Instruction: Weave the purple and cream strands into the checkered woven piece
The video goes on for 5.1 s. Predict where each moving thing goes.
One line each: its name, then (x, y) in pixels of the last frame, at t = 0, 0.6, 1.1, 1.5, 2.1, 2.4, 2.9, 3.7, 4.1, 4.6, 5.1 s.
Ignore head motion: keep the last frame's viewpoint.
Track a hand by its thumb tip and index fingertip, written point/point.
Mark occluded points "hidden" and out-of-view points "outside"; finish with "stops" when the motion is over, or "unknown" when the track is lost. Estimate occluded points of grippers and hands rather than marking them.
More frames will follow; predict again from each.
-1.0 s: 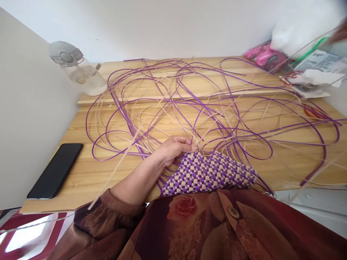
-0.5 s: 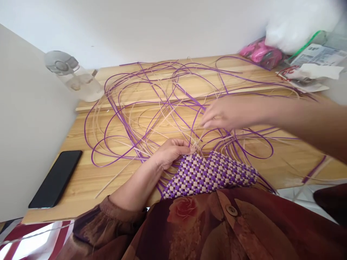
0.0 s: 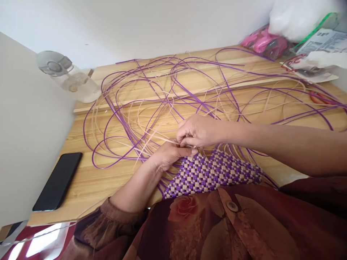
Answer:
purple and cream checkered woven piece: (209, 173) (208, 175) (196, 183) (189, 181) (189, 176) (189, 175) (209, 171) (208, 174) stops
cream strand: (176, 142) (193, 150) (188, 151) (191, 163) (195, 167) (196, 162) (194, 166) (215, 114) (184, 139) (215, 96) (209, 113)
left hand: (198, 152)/(198, 144) (194, 148)/(191, 151) (194, 149)/(190, 151) (197, 146)/(190, 151) (200, 148)/(192, 153) (198, 148)/(192, 153) (196, 142)/(191, 152) (197, 151)/(192, 154) (195, 161)/(195, 136) (196, 150)/(189, 142) (195, 148)/(188, 145)
right hand: (185, 142)/(187, 147) (196, 150)/(197, 150) (192, 161)/(189, 160) (198, 179)/(196, 180) (199, 181)/(203, 182) (199, 174)/(201, 175) (201, 140)/(193, 139) (232, 105)/(238, 106) (189, 141)/(191, 139) (235, 91)/(240, 97) (202, 125)/(202, 126)

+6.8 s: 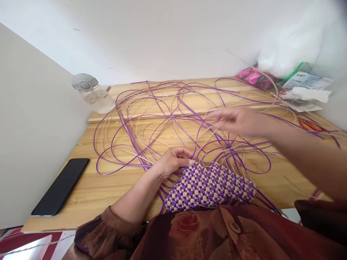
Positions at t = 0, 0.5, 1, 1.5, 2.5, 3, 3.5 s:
purple and cream checkered woven piece: (207, 186) (209, 187) (206, 189) (186, 193) (208, 187) (208, 188) (200, 191)
purple strand: (198, 134) (195, 147) (194, 149) (193, 161) (194, 156) (195, 156) (197, 159)
left hand: (197, 163)/(193, 158) (195, 166)/(192, 165) (194, 165)/(193, 163) (198, 165)/(193, 165) (197, 167)/(195, 164) (199, 165)/(195, 161) (202, 161)/(195, 165)
right hand: (218, 123)/(211, 117) (201, 141)/(198, 142) (203, 155)/(202, 164) (192, 174)/(186, 158) (194, 146)/(195, 149) (202, 160)/(206, 166) (203, 168)/(210, 174)

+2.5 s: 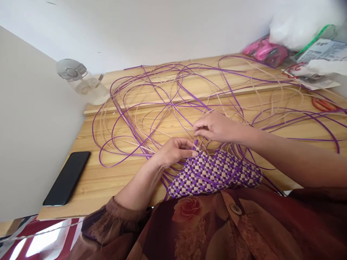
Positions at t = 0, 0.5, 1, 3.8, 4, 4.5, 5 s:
purple and cream checkered woven piece: (211, 173) (212, 175) (203, 178) (210, 173) stops
left hand: (200, 155)/(197, 152) (202, 153)/(197, 149) (205, 148)/(198, 153) (201, 147)/(194, 151) (200, 148)/(194, 151) (200, 144)/(192, 151) (200, 148)/(193, 150)
right hand: (196, 133)/(197, 137) (205, 147)/(209, 153) (206, 155)/(213, 161) unknown

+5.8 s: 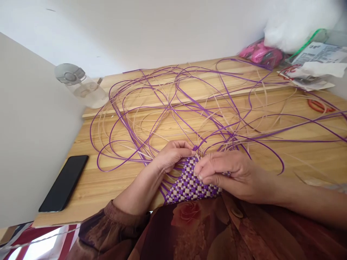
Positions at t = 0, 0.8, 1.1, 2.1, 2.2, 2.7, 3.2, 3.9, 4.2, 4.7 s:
purple and cream checkered woven piece: (192, 184) (206, 181) (206, 180) stops
cream strand: (198, 156) (200, 148) (200, 148) (200, 148) (200, 147) (203, 152) (201, 153) (198, 147) (197, 150) (199, 151)
right hand: (207, 179)/(201, 184) (197, 151)/(197, 144) (198, 152)/(192, 145) (199, 155)/(193, 146) (198, 155)/(193, 147) (205, 157)/(204, 154) (202, 158)/(205, 157) (197, 151)/(195, 145) (197, 147)/(196, 149) (203, 147)/(193, 148)

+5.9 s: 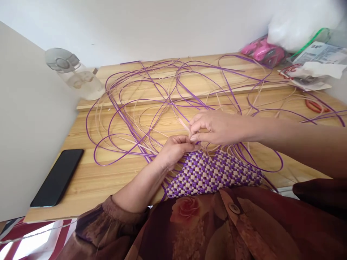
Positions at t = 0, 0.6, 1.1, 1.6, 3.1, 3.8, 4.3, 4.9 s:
purple and cream checkered woven piece: (209, 173) (211, 173) (211, 173) (210, 174) (210, 174) (210, 170) (210, 168) (199, 175)
purple strand: hidden hidden hidden hidden hidden hidden (208, 135) (197, 146)
cream strand: hidden (194, 76) (203, 60) (180, 67) hidden (216, 125) (202, 108) (183, 103)

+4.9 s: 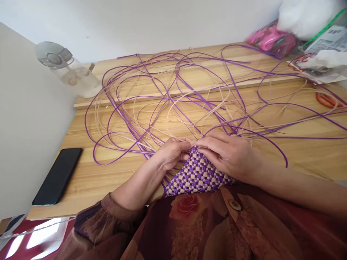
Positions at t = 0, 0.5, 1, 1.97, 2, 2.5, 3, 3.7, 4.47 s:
purple and cream checkered woven piece: (198, 176) (195, 178) (191, 179) (194, 177) (194, 177) (206, 172) (207, 169) (212, 169) (211, 172)
purple strand: (196, 144) (195, 150) (196, 156) (195, 153) (195, 153) (198, 135) (203, 127) (205, 122) (207, 124)
cream strand: (182, 100) (182, 100) (182, 100) (182, 100) (182, 100) (182, 100) (182, 100) (182, 100) (177, 106)
left hand: (198, 146)/(193, 148) (198, 145)/(192, 148) (201, 144)/(193, 147) (201, 141)/(196, 147) (201, 141)/(196, 147) (198, 137)/(195, 146) (196, 135)/(194, 147) (192, 131)/(192, 145) (165, 114)/(165, 130)
right hand: (203, 151)/(196, 147) (202, 158)/(197, 155) (202, 169)/(199, 170) (200, 160)/(200, 163) (199, 160)/(200, 164) (202, 135)/(204, 140) (197, 132)/(202, 138) (199, 125)/(204, 131) (194, 142)/(198, 144)

